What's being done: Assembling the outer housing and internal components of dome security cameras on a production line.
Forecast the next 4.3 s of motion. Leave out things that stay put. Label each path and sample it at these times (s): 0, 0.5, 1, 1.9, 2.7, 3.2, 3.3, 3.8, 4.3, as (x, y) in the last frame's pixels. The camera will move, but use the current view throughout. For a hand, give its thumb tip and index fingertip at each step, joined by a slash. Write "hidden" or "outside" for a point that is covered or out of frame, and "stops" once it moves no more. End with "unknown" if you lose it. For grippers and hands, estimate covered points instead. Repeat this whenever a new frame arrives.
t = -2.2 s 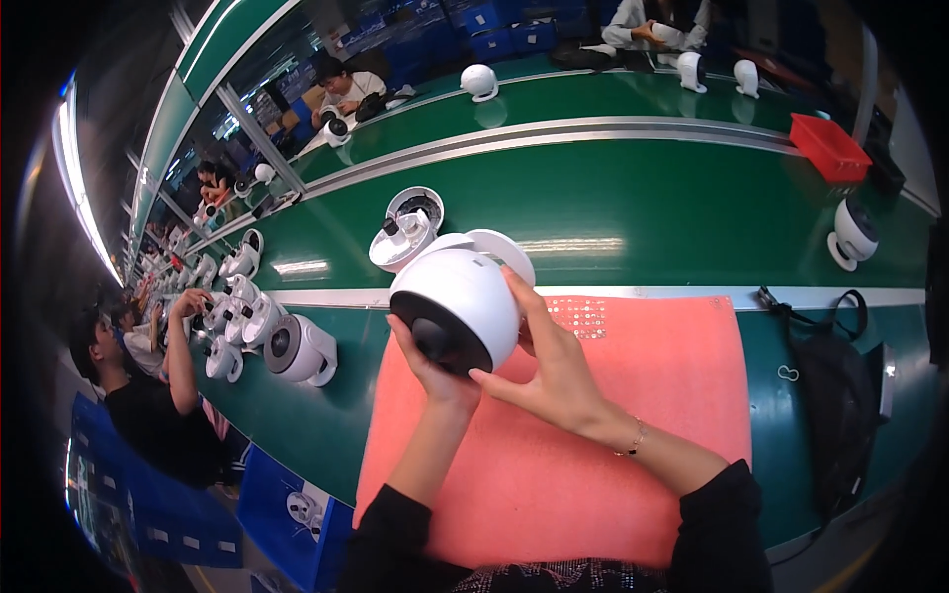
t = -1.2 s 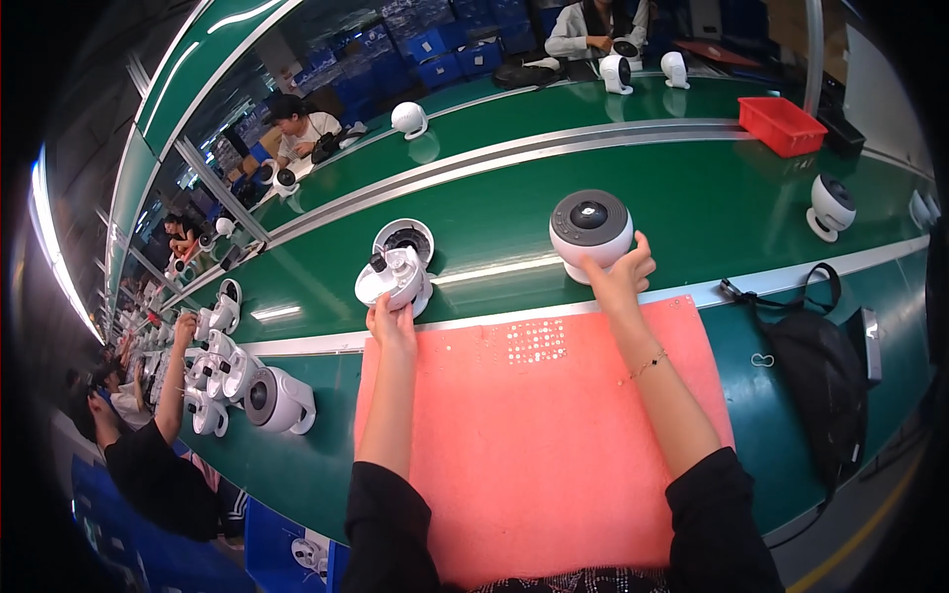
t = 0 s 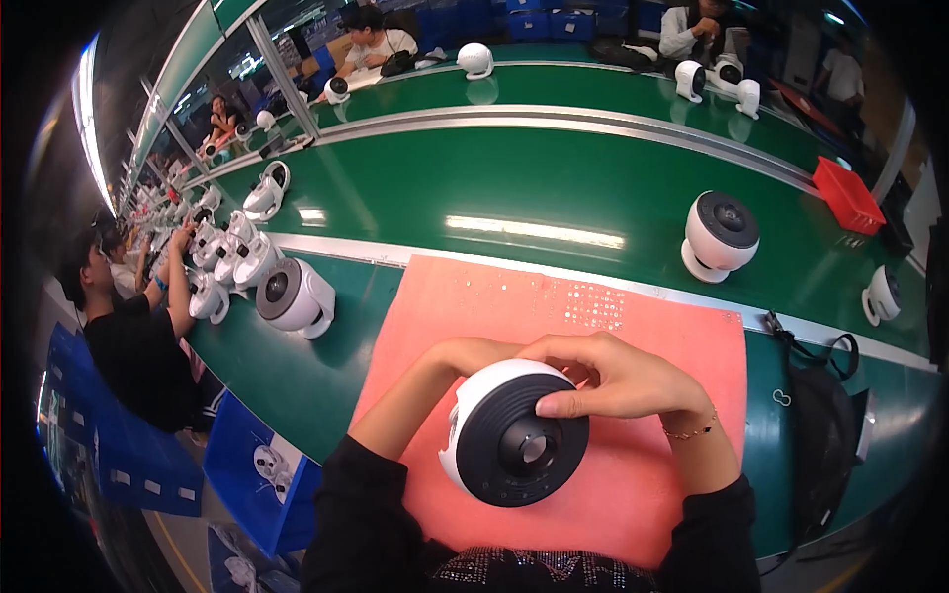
white dome camera with black face: (516, 430) (499, 432) (502, 430) (511, 435) (492, 340) (532, 290) (554, 271) (666, 231) (674, 240)
left hand: (541, 381)/(557, 377) (467, 484)/(450, 463) (479, 483)/(445, 480) (484, 471)/(475, 455) (434, 403)/(456, 309) (438, 280)/(478, 258) (481, 280)/(497, 270) (597, 233)/(582, 206) (609, 184)/(604, 180)
right hand: (541, 416)/(522, 369) (547, 450)/(572, 412) (526, 401)/(577, 403) (520, 403)/(530, 381) (510, 418)/(533, 281) (529, 339)/(567, 256) (576, 280)/(572, 255) (666, 228)/(660, 243) (427, 561)/(397, 549)

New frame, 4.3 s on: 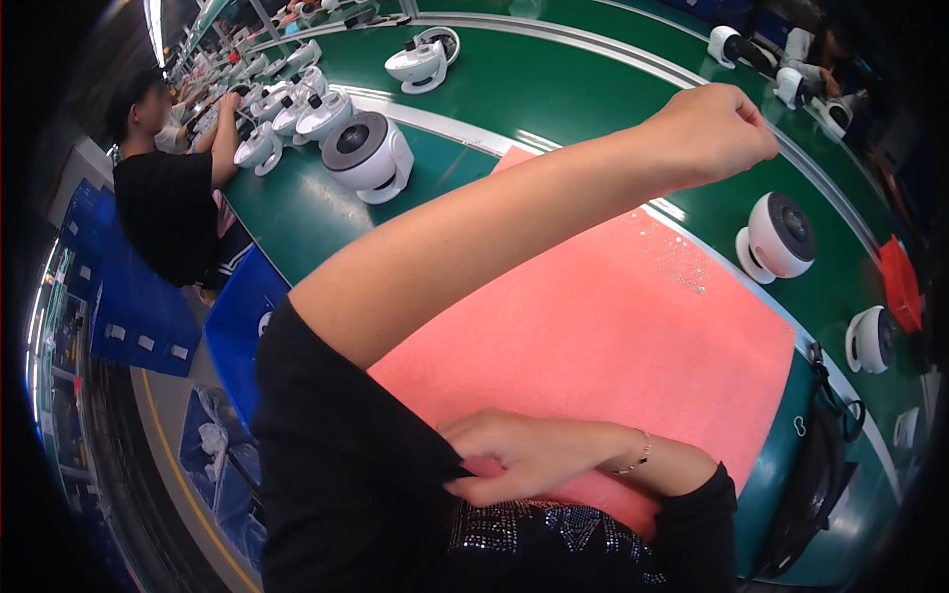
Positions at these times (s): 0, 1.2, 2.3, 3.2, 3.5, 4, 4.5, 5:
white dome camera with black face: (423, 61) (423, 61) (423, 61) (542, 96) (545, 113) (502, 109) (487, 146) (468, 195)
left hand: (763, 154)/(751, 148) (660, 294)/(636, 297) (629, 188)/(630, 194) (525, 106)/(508, 108) (504, 98)/(509, 109) (471, 94)/(490, 119) (485, 135)/(501, 146) (558, 244)/(570, 258)
right hand: (458, 487)/(424, 466) (492, 435)/(436, 473) (489, 263)/(471, 264) (492, 293)/(485, 294) (550, 234)/(544, 215) (568, 236)/(536, 195) (559, 228)/(561, 203) (520, 274)/(529, 250)

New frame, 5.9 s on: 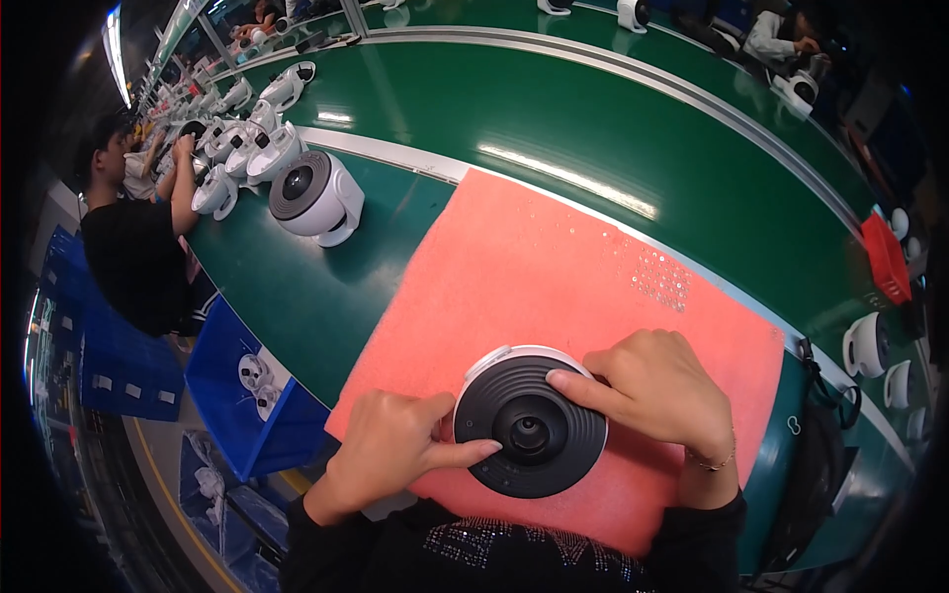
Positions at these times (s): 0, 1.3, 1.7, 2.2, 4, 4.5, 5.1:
white dome camera with black face: (528, 421) (529, 435) (546, 440) (607, 440) (854, 299) stops
left hand: (492, 451)/(440, 435) (492, 452)/(442, 447) (484, 438)/(468, 421) (521, 454)/(490, 333) unknown
right hand: (563, 380)/(616, 396) (534, 478)/(522, 427) (540, 398)/(555, 359) (533, 442)/(573, 326) (746, 212)/(706, 229) (683, 227)/(681, 231) (683, 231)/(684, 236)

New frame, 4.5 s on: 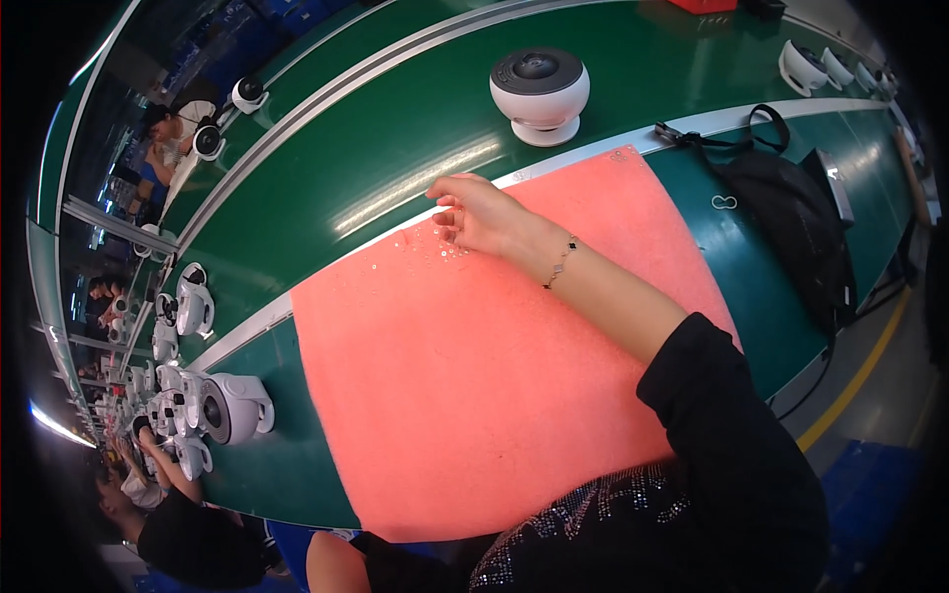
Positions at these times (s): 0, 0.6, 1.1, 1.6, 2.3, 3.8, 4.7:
white dome camera with black face: (193, 301) (193, 301) (193, 301) (193, 301) (193, 301) (193, 301) (247, 249)
right hand: (427, 191)/(443, 186) (436, 189)/(447, 188) (442, 186)/(446, 180) (412, 247)/(401, 231) (403, 286)/(397, 291) (393, 295)/(388, 300) (388, 305)/(383, 303)

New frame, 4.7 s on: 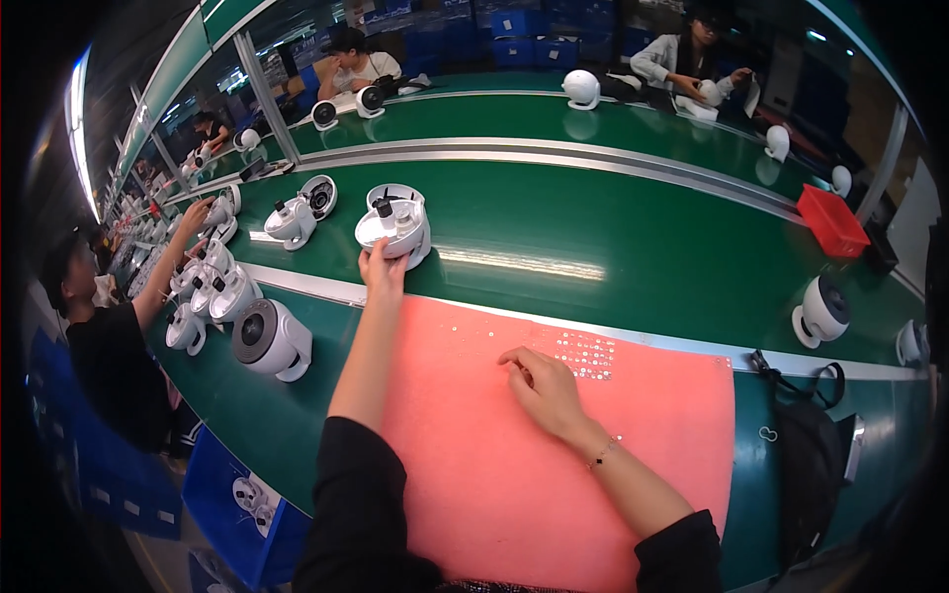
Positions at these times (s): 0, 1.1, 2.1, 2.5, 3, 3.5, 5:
white dome camera with black face: (393, 227) (458, 443) (440, 488) (438, 478) (443, 480) (451, 476) (460, 477)
left hand: (384, 237)/(371, 237) (494, 403)/(496, 402) (456, 565)/(409, 501) (451, 542)/(414, 488) (454, 529)/(422, 496) (438, 503)/(405, 511) (438, 489)/(454, 472)
right hand: (514, 372)/(507, 367) (524, 409)/(498, 369) (486, 465)/(475, 430) (474, 470)/(479, 426) (475, 482)/(479, 437) (479, 441)/(534, 431) (467, 449)/(471, 429)

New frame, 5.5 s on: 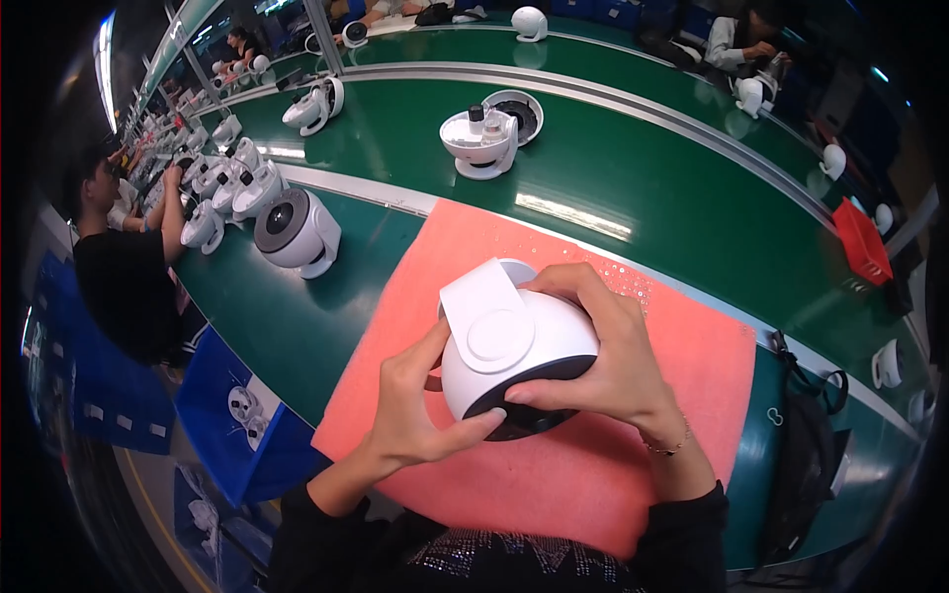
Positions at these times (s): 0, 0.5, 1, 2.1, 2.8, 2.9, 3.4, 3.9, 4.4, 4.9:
white dome camera with black face: (515, 351) (528, 256) (584, 229) (691, 217) (740, 219) (738, 227) (780, 253) stops
white dome camera with black face: (488, 135) (488, 135) (488, 135) (488, 135) (579, 159) (581, 161) (525, 193) (509, 331) (535, 426) (513, 434)
left hand: (496, 416)/(469, 311) (411, 249)/(461, 227) (424, 224)/(482, 185) (541, 209)/(540, 179) (564, 167)/(554, 172) (561, 168)/(554, 167) (458, 137)/(481, 160) (499, 269)/(510, 276) (513, 317)/(521, 321) (473, 473)/(436, 460)
right hand: (508, 395)/(536, 286) (502, 335)/(570, 219) (521, 316)/(594, 205) (703, 214)/(650, 192) (749, 226)/(723, 223) (740, 229)/(731, 249) (640, 267)/(623, 216) (628, 379)/(623, 283) (559, 436)/(572, 384) (517, 394)/(561, 387)

